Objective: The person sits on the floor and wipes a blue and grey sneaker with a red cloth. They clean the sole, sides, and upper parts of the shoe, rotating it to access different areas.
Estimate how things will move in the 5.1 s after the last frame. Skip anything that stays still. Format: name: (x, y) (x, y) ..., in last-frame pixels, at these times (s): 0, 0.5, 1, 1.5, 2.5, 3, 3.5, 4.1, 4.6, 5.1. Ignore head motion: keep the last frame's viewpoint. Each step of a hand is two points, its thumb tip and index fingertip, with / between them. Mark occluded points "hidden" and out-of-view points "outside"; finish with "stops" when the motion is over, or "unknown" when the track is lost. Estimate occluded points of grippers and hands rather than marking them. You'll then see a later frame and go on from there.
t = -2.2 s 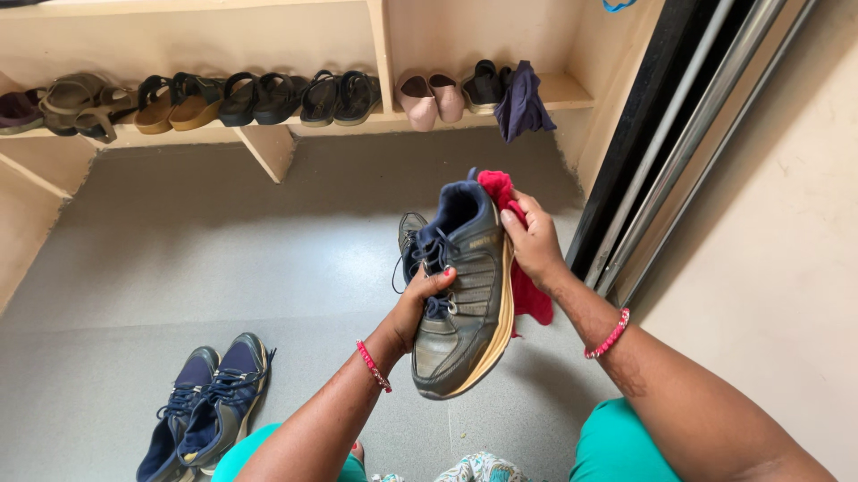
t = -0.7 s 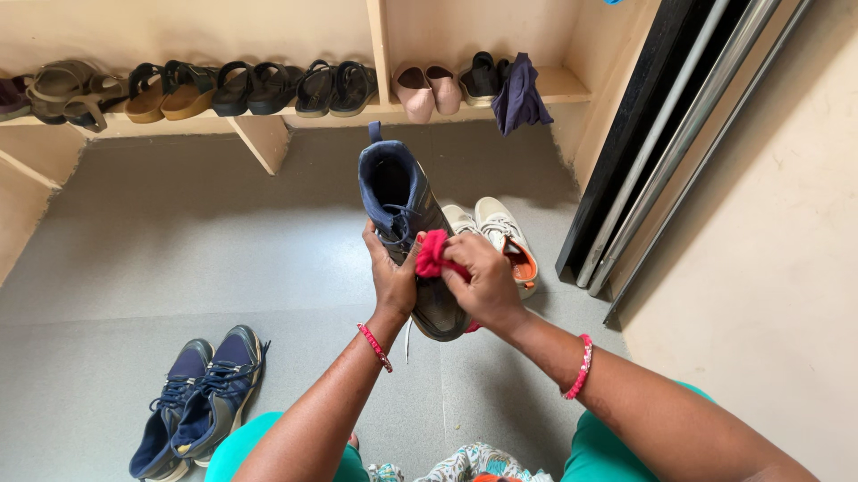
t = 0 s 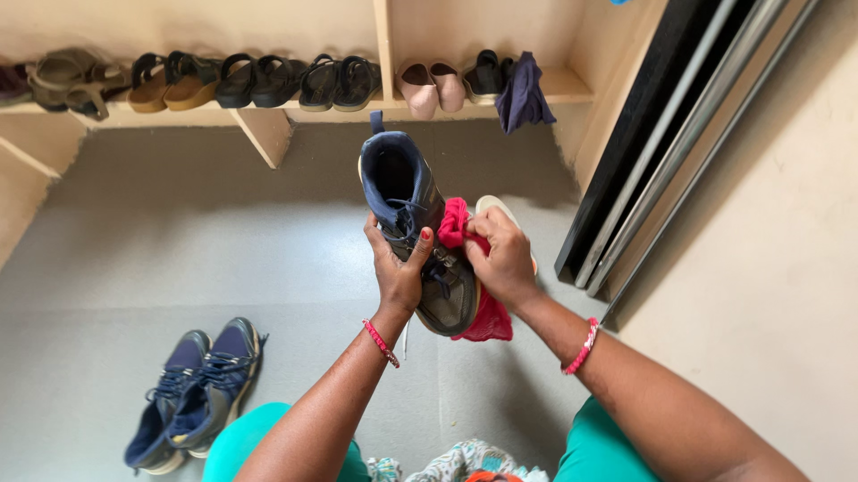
blue and grey sneaker with tan sole: (416, 230) (418, 238) (420, 242) (420, 244) (425, 248) (442, 254) (449, 256) (458, 265) (461, 280) (453, 269)
red cloth: (472, 268) (459, 282) (458, 256) (452, 258) (460, 234) (477, 223) (478, 216) (492, 205) (521, 241) (506, 252)
left hand: (427, 233)/(380, 207) (431, 237)/(383, 214) (433, 239)/(387, 217) (432, 240)/(386, 218) (436, 245)/(392, 221) (451, 262)/(410, 223) (455, 271)/(415, 223) (448, 278)/(440, 234) (444, 281)/(455, 266) (444, 274)/(443, 231)
right hand: (463, 241)/(463, 233) (457, 254)/(453, 241) (455, 261)/(461, 256) (443, 267)/(448, 262) (454, 232)/(455, 228) (469, 211)/(470, 209) (469, 207)/(471, 202) (490, 201)/(490, 194) (515, 186)/(516, 179) (500, 198)/(500, 195)

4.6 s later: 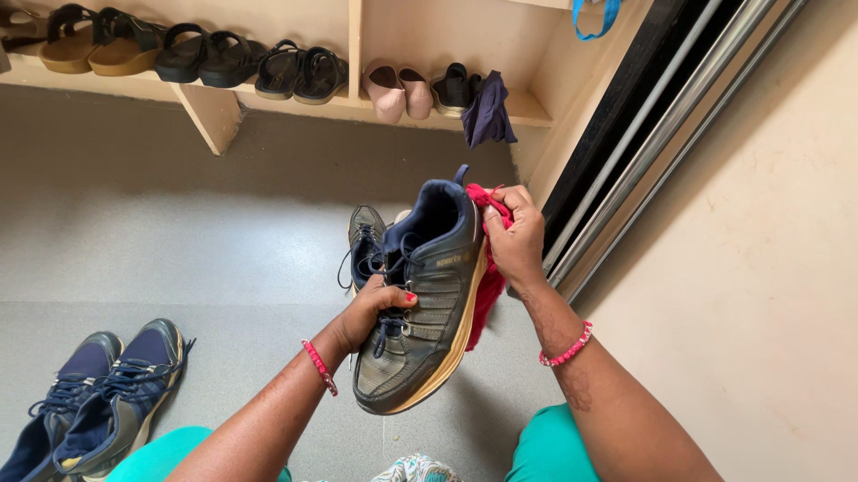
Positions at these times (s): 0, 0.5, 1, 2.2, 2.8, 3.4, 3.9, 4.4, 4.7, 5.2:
blue and grey sneaker with tan sole: (425, 295) (419, 283) (418, 279) (421, 243) (428, 254) (429, 270) (428, 266) (425, 274) (431, 274) (435, 271)
red cloth: (488, 261) (474, 270) (471, 277) (472, 282) (496, 283) (495, 300) (482, 307) (481, 291) (498, 288) (470, 324)
left hand: (408, 294)/(420, 279) (410, 287)/(412, 243) (416, 295)/(410, 235) (414, 299)/(412, 205) (414, 309)/(431, 224) (410, 319)/(434, 241) (405, 314)/(425, 237) (407, 315)/(429, 246) (410, 321)/(431, 249) (425, 326)/(443, 247)
right hand: (488, 206)/(489, 199) (473, 216)/(473, 213) (470, 220)/(468, 215) (513, 217)/(521, 205) (510, 212)/(508, 202) (499, 227)/(486, 220) (504, 233)/(498, 226) (480, 236)/(471, 229) (511, 218)/(505, 208) (512, 212)/(482, 223)

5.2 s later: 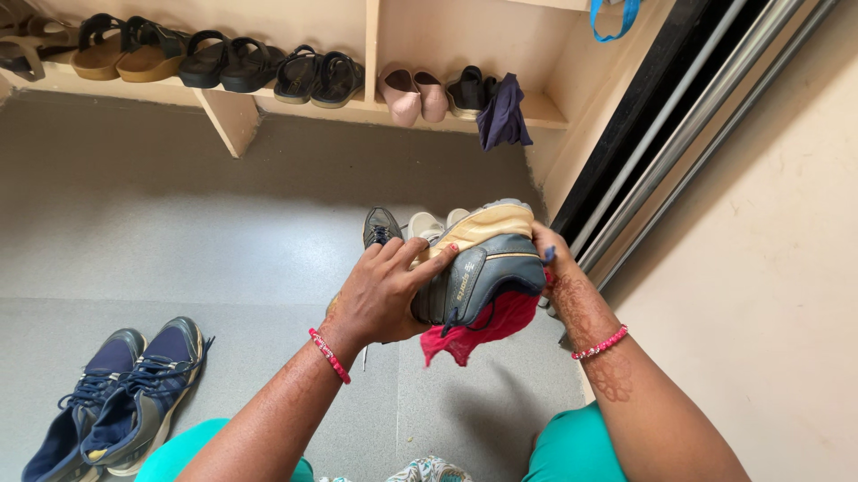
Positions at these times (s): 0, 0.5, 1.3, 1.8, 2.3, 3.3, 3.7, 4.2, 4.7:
blue and grey sneaker with tan sole: (449, 270) (435, 265) (277, 263) (241, 281) (326, 242) (434, 321) (407, 308) (390, 254) (424, 267)
red cloth: (483, 324) (500, 330) (371, 407) (380, 348) (405, 300) (514, 269) (451, 229) (432, 283) (438, 299)
left hand: (439, 325)/(458, 247) (421, 309)/(442, 238) (226, 283)/(281, 264) (199, 285)/(258, 264) (305, 243)/(357, 239) (431, 316)/(433, 283) (396, 287)/(421, 294) (362, 238)/(401, 251) (408, 258)/(422, 257)
right hand: (526, 213)/(495, 223) (512, 222)/(480, 222) (386, 313)/(359, 310) (398, 288)/(394, 296) (417, 325)/(405, 281) (513, 215)/(493, 205) (443, 253)/(446, 204) (442, 310)/(424, 276) (436, 316)/(420, 294)

